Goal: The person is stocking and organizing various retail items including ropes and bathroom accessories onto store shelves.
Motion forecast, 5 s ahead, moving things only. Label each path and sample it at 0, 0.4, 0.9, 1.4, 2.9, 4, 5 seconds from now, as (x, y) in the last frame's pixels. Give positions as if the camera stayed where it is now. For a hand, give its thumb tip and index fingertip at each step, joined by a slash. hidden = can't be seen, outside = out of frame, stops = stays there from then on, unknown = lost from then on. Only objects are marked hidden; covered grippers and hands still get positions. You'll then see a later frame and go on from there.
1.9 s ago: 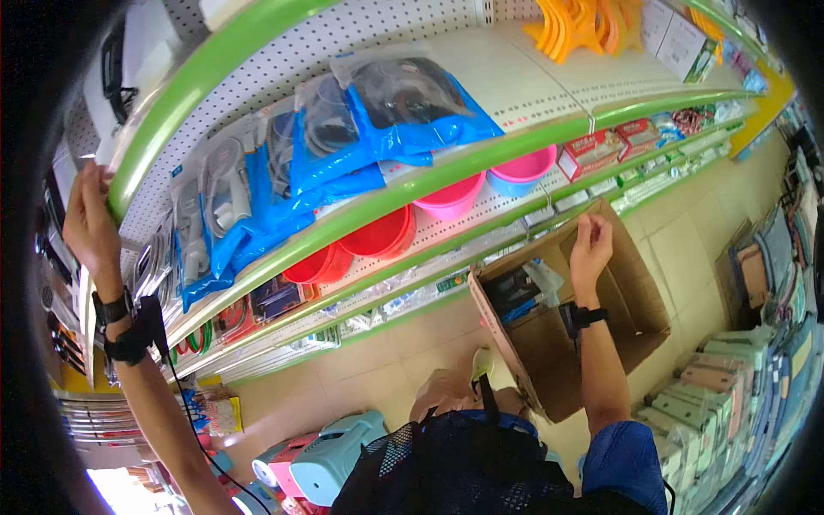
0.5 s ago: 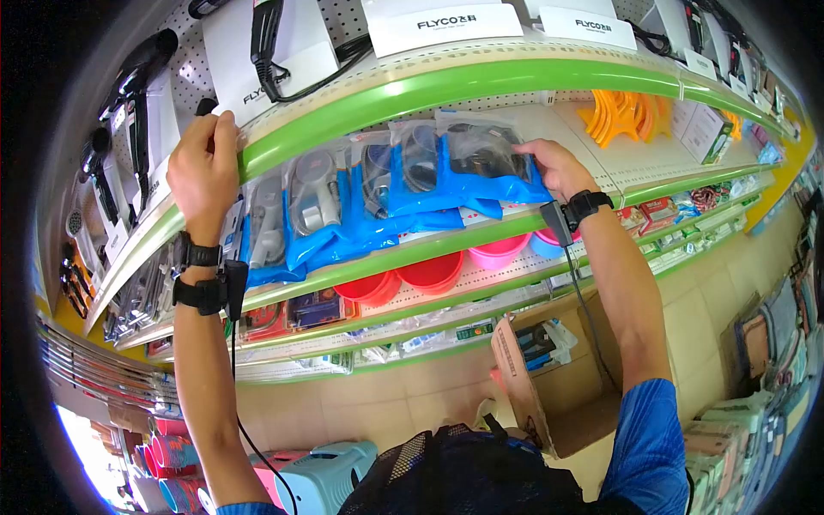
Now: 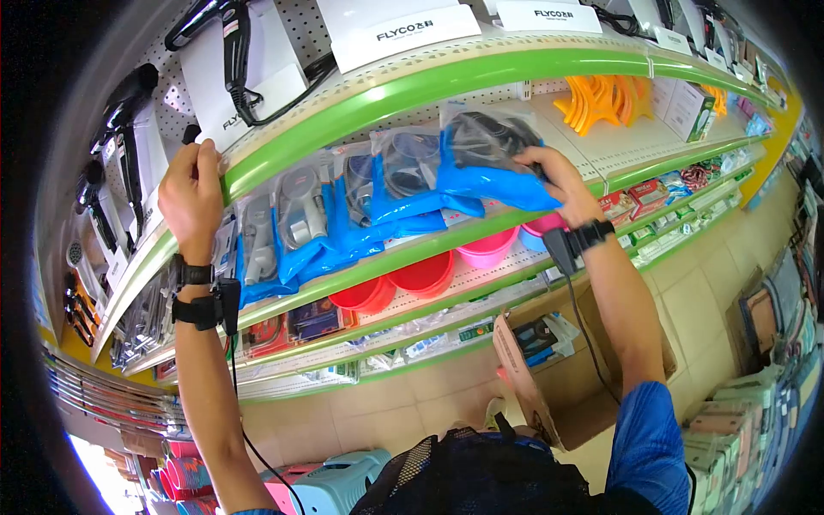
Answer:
black shower set in blue bag: (492, 157) (612, 283) (571, 356) (533, 337) hidden hidden hidden
gray shower set in blue bag: (412, 171) (412, 171) (412, 171) (412, 171) (395, 172) (559, 350) (536, 332)
left hand: (209, 140)/(209, 149) (196, 146)/(195, 139) (181, 149)/(177, 139) (165, 166)/(169, 151) (208, 140)/(207, 154) (177, 152)/(177, 135) (172, 151)/(174, 145)
right hand: (517, 154)/(508, 148) (631, 307)/(636, 293) (582, 352)/(584, 349) (550, 338)/(547, 338) (425, 151)/(428, 151) (574, 345)/(576, 346) (556, 336)/(553, 340)

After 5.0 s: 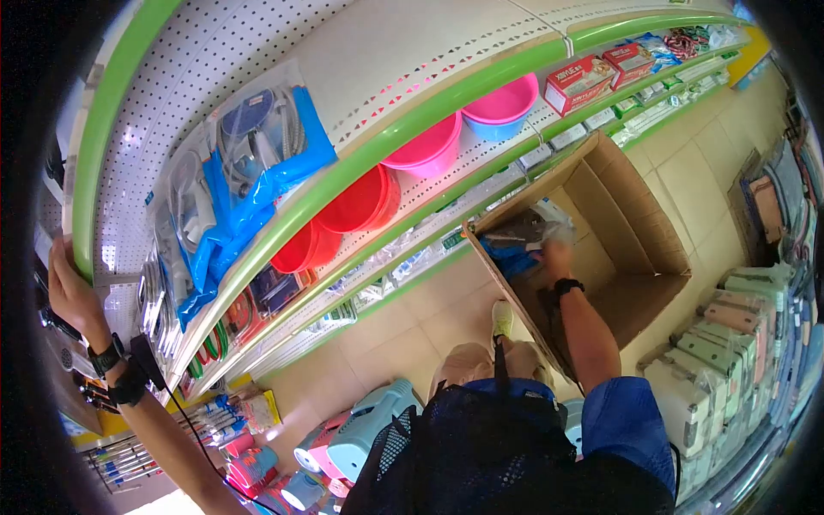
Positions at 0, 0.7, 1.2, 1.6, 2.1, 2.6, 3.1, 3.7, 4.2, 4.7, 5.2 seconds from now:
navy shower head and hose in blue bag: (264, 142) (264, 142) (264, 142) (264, 142) (247, 149) (270, 148) (613, 207) (543, 231) (519, 234) (527, 237) (527, 237)
left hand: (61, 245)/(64, 233) (63, 238)/(65, 229) (58, 236)/(69, 238) (58, 237)/(69, 242) (58, 238)/(67, 243) (60, 235)/(68, 237) (65, 227)/(70, 215) (65, 238)/(65, 222) (61, 240)/(61, 228) (65, 234)/(66, 220) (67, 224)/(72, 215)
right hand: (543, 236)/(542, 240) (564, 176)/(564, 172) (285, 100)/(301, 92) (274, 92)/(303, 85) (265, 106)/(275, 102) (295, 107)/(290, 85) (641, 222)/(639, 203) (560, 215)/(563, 213) (537, 231)/(531, 228) (511, 278)/(524, 286) (539, 317)/(554, 286)

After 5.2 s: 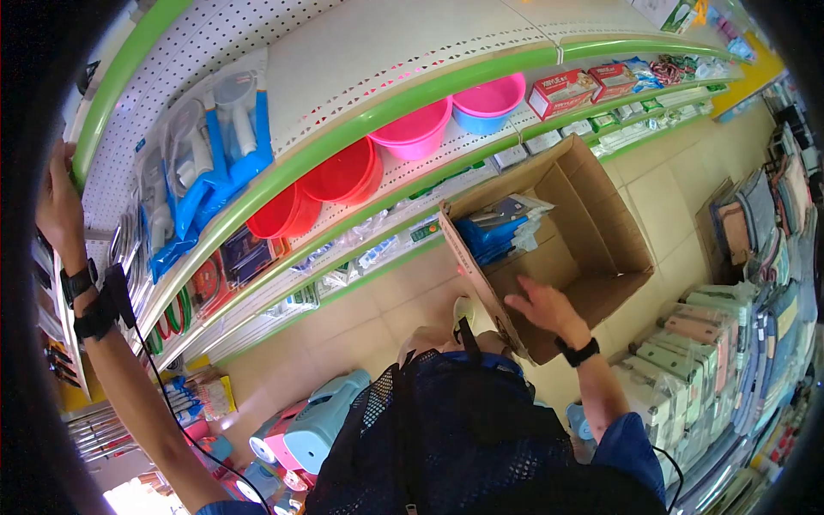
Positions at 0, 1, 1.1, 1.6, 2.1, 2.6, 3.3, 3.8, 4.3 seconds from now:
white shower set in blue bag: (191, 157) (191, 157) (191, 157) (191, 157) (188, 154) (165, 165) (424, 299) (565, 300) (544, 286)
right hand: (508, 295)/(522, 271) (498, 318)/(509, 305) (498, 318)/(512, 296) (495, 331)/(519, 298) (505, 329)/(531, 297) (472, 299)/(497, 262) (444, 333)/(461, 281) (578, 300)/(577, 302) (552, 278)/(551, 277)

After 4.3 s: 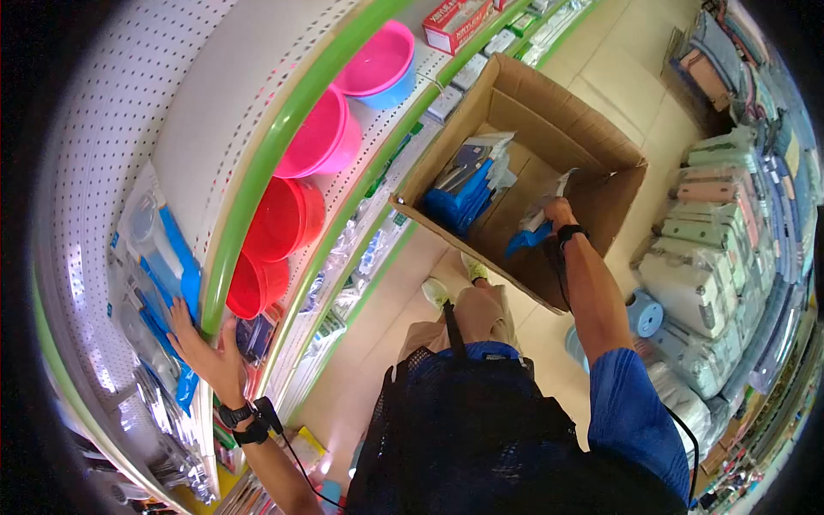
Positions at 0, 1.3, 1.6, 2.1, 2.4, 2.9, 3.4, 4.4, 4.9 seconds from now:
white shower set in blue bag: (541, 216) (526, 229) (526, 229) (526, 229) (526, 229) hidden hidden hidden hidden
white shower set in blue bag: (154, 337) (154, 337) (151, 342) (152, 341) (151, 341) (156, 352) (546, 183) (532, 229) (525, 247)
left hand: (229, 312)/(181, 295) (162, 355)/(141, 363) (160, 349)/(140, 365) (157, 354)/(131, 365) (155, 354)/(132, 360) (211, 385)/(149, 371) (203, 298)/(169, 285) (189, 277)/(169, 262) (189, 278)/(164, 271)
right hand: (544, 205)/(543, 204) (534, 158)/(534, 163) (532, 165)/(532, 164) (492, 177)/(487, 171) (450, 195)/(445, 186) (299, 336)/(284, 289) (561, 188)/(561, 166) (547, 229)/(548, 228) (533, 185)/(532, 190)

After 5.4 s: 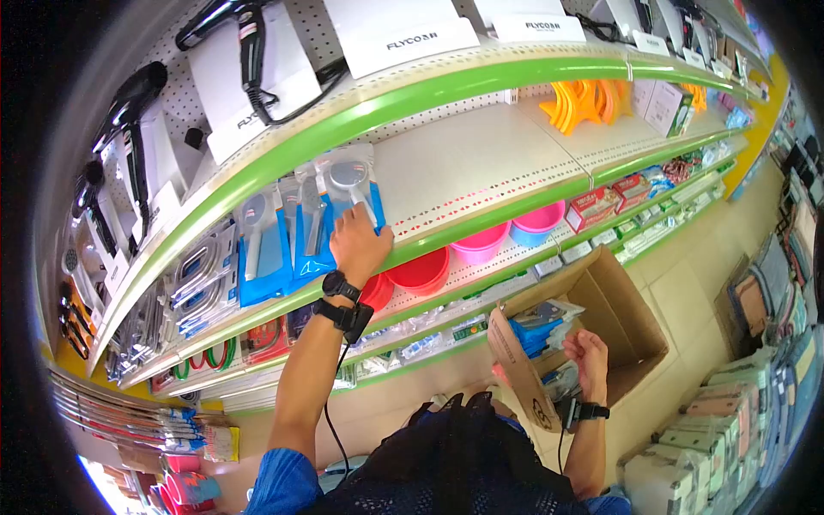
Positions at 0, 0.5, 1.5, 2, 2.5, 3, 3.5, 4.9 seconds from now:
white shower head in blue bag: (353, 196) (397, 188) (602, 354) (567, 366) (562, 350) hidden hidden hidden
gray shower head in blue bag: (313, 221) (313, 221) (313, 221) (313, 221) (313, 221) (331, 203) (384, 209) (572, 364)
left hand: (384, 224)/(359, 203) (372, 216)/(367, 197) (344, 241)/(334, 227) (340, 240)/(331, 226) (337, 241)/(323, 221) (327, 234)/(326, 203) (354, 244)/(356, 214) (296, 261)/(281, 241)
right hand: (583, 330)/(577, 329) (517, 315)/(510, 301) (610, 347)/(609, 341) (564, 371)/(566, 371) (583, 354)/(578, 353) (592, 309)/(585, 304) (497, 310)/(492, 287) (585, 364)/(582, 362)

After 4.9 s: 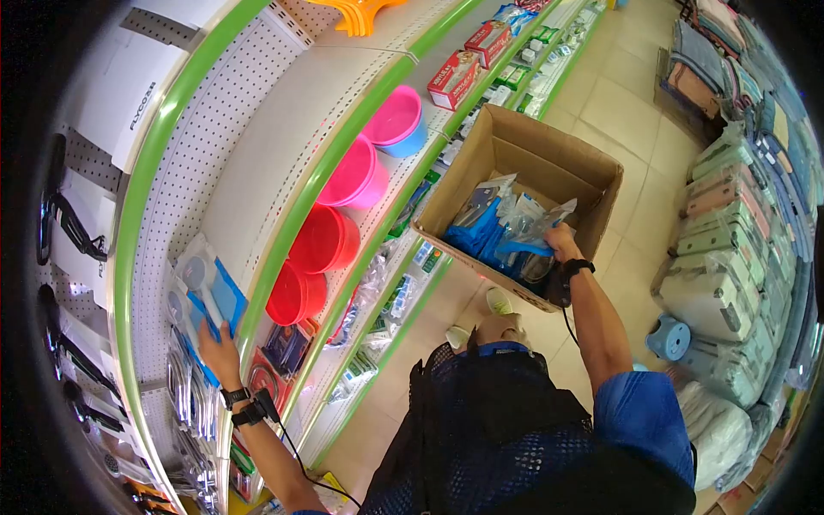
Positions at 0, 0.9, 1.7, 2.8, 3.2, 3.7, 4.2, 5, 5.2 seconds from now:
white shower head in blue bag: (209, 288) (210, 282) (398, 188) (528, 239) hidden hidden hidden hidden hidden
white shower head in blue bag: hidden hidden (200, 292) (208, 271) (351, 199) (516, 219) (543, 241) (514, 245) (514, 245)
white shower head in blue bag: (193, 340) (193, 340) (193, 340) (193, 340) (193, 340) (193, 340) (193, 340) (195, 316) (196, 311)
left hand: (221, 321)/(202, 314) (240, 304)/(235, 294) (230, 315)/(214, 310) (213, 300)/(206, 293) (330, 262)/(304, 217) (399, 285)/(394, 255) (227, 344)/(214, 337) (216, 348)/(192, 356) (211, 335)/(193, 338)
right hand: (547, 226)/(544, 226) (394, 241)/(386, 240) (438, 190)/(427, 184) (541, 218)/(538, 217) (490, 176)/(473, 182) (530, 215)/(523, 197) (546, 225)/(548, 225) (528, 210)/(526, 210) (526, 193)/(522, 191)

